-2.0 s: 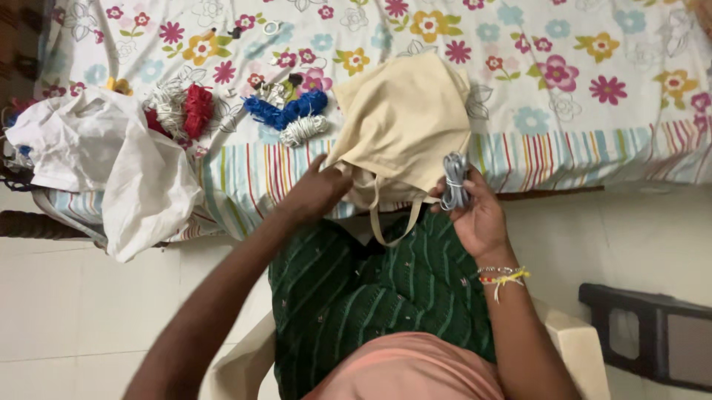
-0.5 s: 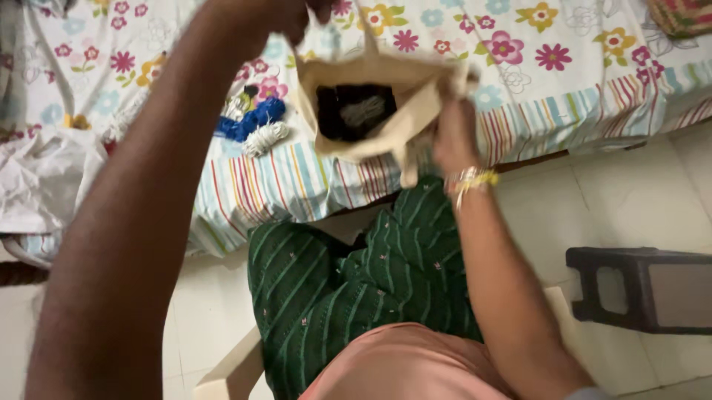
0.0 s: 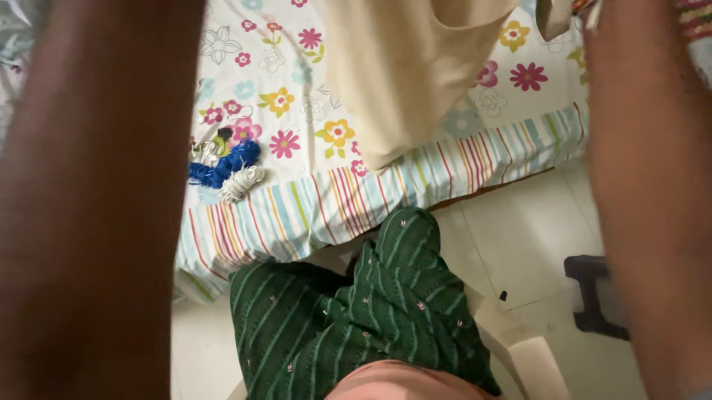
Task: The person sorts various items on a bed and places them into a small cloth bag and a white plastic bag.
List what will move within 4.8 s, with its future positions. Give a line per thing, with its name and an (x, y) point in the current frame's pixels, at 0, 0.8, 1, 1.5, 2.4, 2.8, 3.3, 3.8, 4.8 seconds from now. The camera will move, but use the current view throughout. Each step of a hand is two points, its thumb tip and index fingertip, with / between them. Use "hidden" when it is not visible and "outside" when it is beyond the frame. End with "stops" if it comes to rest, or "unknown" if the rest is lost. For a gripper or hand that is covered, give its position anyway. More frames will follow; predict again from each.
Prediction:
cream cloth tote bag: (414, 105) (474, 72) (465, 72) stops
white plastic bag: (33, 243) (33, 243) (33, 243) (32, 230) (265, 302) (248, 295) (175, 302) outside (208, 305)

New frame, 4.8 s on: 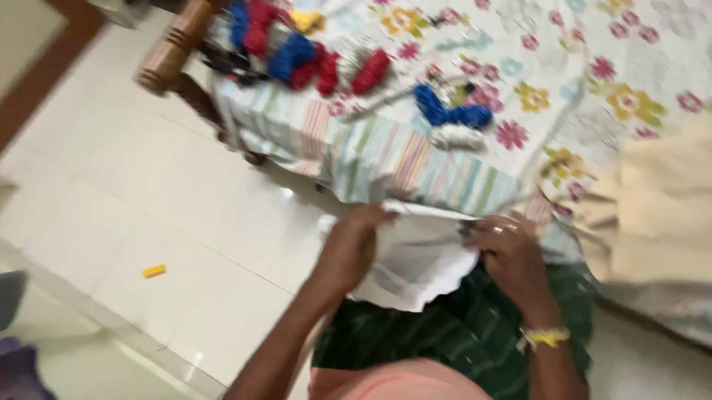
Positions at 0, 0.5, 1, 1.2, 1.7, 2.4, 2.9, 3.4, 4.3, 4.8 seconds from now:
white plastic bag: (414, 256) (402, 225) (396, 218) (399, 226) (391, 242) (369, 238) (366, 228) (378, 224) (522, 179) (434, 178)
white cord bundle: (457, 138) (457, 138) (452, 132) (495, 163) (392, 209) hidden hidden hidden hidden hidden
blue cord bundle: (468, 116) (468, 116) (468, 116) (468, 116) (468, 116) (468, 116) (459, 111) (450, 245) (551, 190) (455, 179)
left hand: (371, 234)/(396, 219) (365, 208)/(374, 166) (365, 211)/(370, 169) (370, 211)/(374, 169) (378, 234)/(386, 181) (342, 232)/(337, 188) (340, 226)/(333, 186) (361, 214)/(352, 167) (491, 191)/(504, 116) (382, 156)/(384, 128)
right hand: (486, 247)/(468, 239) (455, 151)/(454, 126) (450, 142)/(461, 112) (472, 176)/(482, 149) (387, 215)/(387, 198) (464, 170)/(459, 157) (456, 124)/(462, 98) (460, 268)/(422, 250) (531, 203)/(557, 165) (465, 187)/(458, 168)

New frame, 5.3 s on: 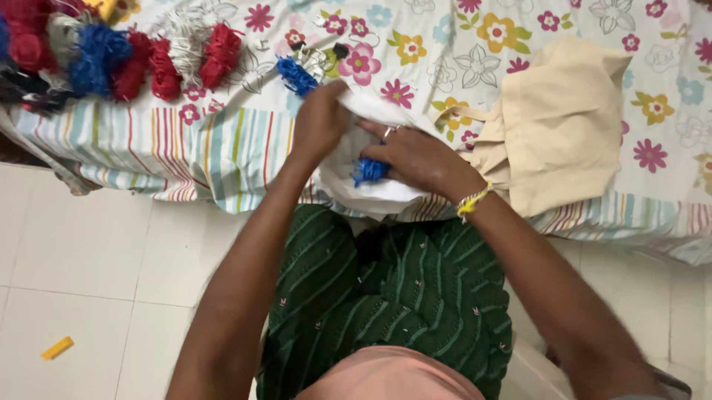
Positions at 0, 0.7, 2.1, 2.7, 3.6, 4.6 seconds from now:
white plastic bag: (373, 150) (383, 155) (361, 136) (359, 114) (320, 133) (320, 133)
blue cord bundle: (372, 169) (411, 147) hidden (374, 107) hidden hidden
blue cord bundle: (296, 76) (296, 76) (296, 76) (339, 22) (372, 126) (363, 131)
red cord bundle: (220, 56) (220, 56) (220, 56) (220, 56) (220, 56) (278, 47)
left hand: (343, 103)/(342, 82) (356, 159)/(360, 150) (349, 156)/(356, 148) (336, 133)/(346, 95) (244, 109)/(245, 102) (213, 109)/(207, 114)
right hand: (382, 173)/(371, 159) (416, 172)/(422, 150) (335, 94)/(340, 82) (345, 58)/(341, 24) (336, 122)/(344, 115) (283, 65)/(271, 21)

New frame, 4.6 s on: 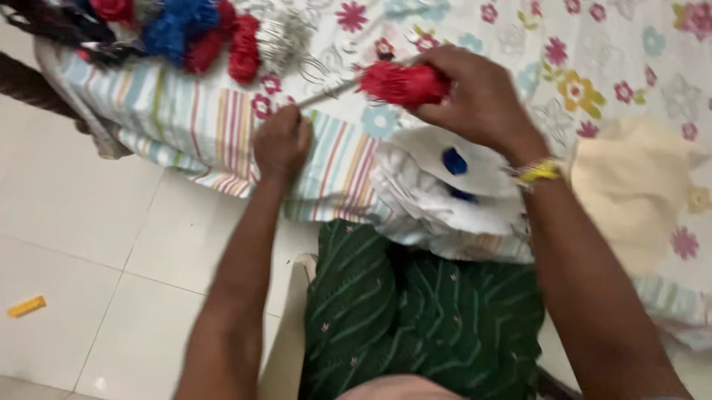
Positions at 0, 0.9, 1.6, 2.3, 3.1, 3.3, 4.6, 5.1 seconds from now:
white plastic bag: (445, 183) (449, 187) (424, 190) (424, 190) (429, 180) (442, 183) (461, 204) (391, 190)
red cord bundle: (403, 84) (447, 173) (426, 196) stops
white cord bundle: (273, 56) (273, 56) (273, 56) (304, 71) (431, 234) (421, 204) hidden hidden
left hand: (304, 119)/(296, 121) (453, 121)/(446, 115) (392, 264)/(398, 263) (393, 288)/(393, 294) (407, 203)/(392, 172) (394, 197)/(390, 175) (398, 222)/(392, 158) (399, 241)/(384, 188)
right hand: (415, 108)/(419, 65) (443, 206)/(466, 181) (382, 149)/(383, 135) (301, 83)/(293, 54) (433, 275)/(429, 233) (413, 239)/(416, 200) (476, 258)/(465, 198) (287, 80)/(262, 18)

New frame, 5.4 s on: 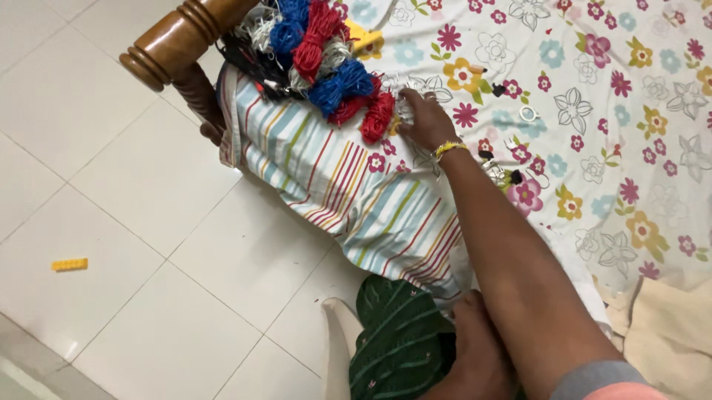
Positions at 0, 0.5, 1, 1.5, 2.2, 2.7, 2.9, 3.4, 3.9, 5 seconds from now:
white plastic bag: (545, 267) (555, 309) (564, 301) (543, 290) (532, 292) (467, 267) (486, 277) (560, 319) (573, 308) (459, 274)
loose greyish-white cord bundle: (407, 103) (567, 206) (608, 383) outside stops
red cord bundle: (377, 117) (377, 117) (377, 117) (377, 117) (377, 117) (383, 138) (407, 147) (586, 314) (549, 285) hidden
large blue cord bundle: (339, 87) (339, 87) (339, 87) (339, 87) (339, 87) (339, 87) (339, 87) (339, 87) (339, 87) (323, 87)
left hand: (501, 333)/(498, 303) (507, 294)/(512, 281) (518, 310)/(557, 274) (506, 286)/(518, 237) (507, 305)/(491, 258) (493, 286)/(488, 252) (501, 295)/(487, 254) (544, 330)/(536, 262) (541, 340)/(555, 271) (517, 310)/(505, 259)
right hand: (400, 131)/(401, 93) (556, 213)/(549, 171) (527, 337)/(510, 297) (508, 303)/(516, 277) (461, 182)/(452, 166) (385, 130)/(382, 126) (412, 161)/(407, 142) (593, 355)/(578, 314) (560, 296)/(578, 278) (358, 109)/(328, 67)

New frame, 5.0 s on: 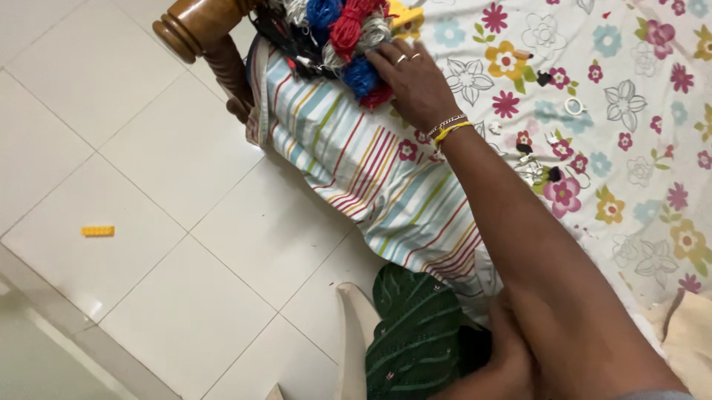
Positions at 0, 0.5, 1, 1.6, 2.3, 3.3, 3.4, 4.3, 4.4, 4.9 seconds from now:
white plastic bag: (489, 278) (513, 273) (611, 331) (648, 364) (611, 343) (573, 333) (588, 333) (619, 343) (616, 343) (617, 334)
large blue cord bundle: (360, 76) (429, 135) outside (604, 313) (583, 331) stops
red cord bundle: (377, 96) (409, 145) (466, 156) (466, 156) (466, 156) (513, 153) (591, 200) (595, 299) (594, 306) (591, 334)
left hand: (555, 321)/(543, 268) (553, 324)/(547, 272) (575, 326)/(577, 266) (588, 365)/(629, 301) (580, 328)/(582, 272) (548, 320)/(555, 282) (553, 315)/(558, 281) (590, 316)/(601, 276) (585, 311)/(592, 269) (566, 296)/(561, 272)
right hand: (397, 102)/(370, 56) (439, 142)/(440, 124) (678, 348)/(687, 311) (595, 325)/(599, 299) (628, 361)/(608, 340) (512, 177)/(519, 157) (575, 212)/(570, 181) (579, 295)/(599, 293) (582, 310)/(595, 290) (663, 347)/outside

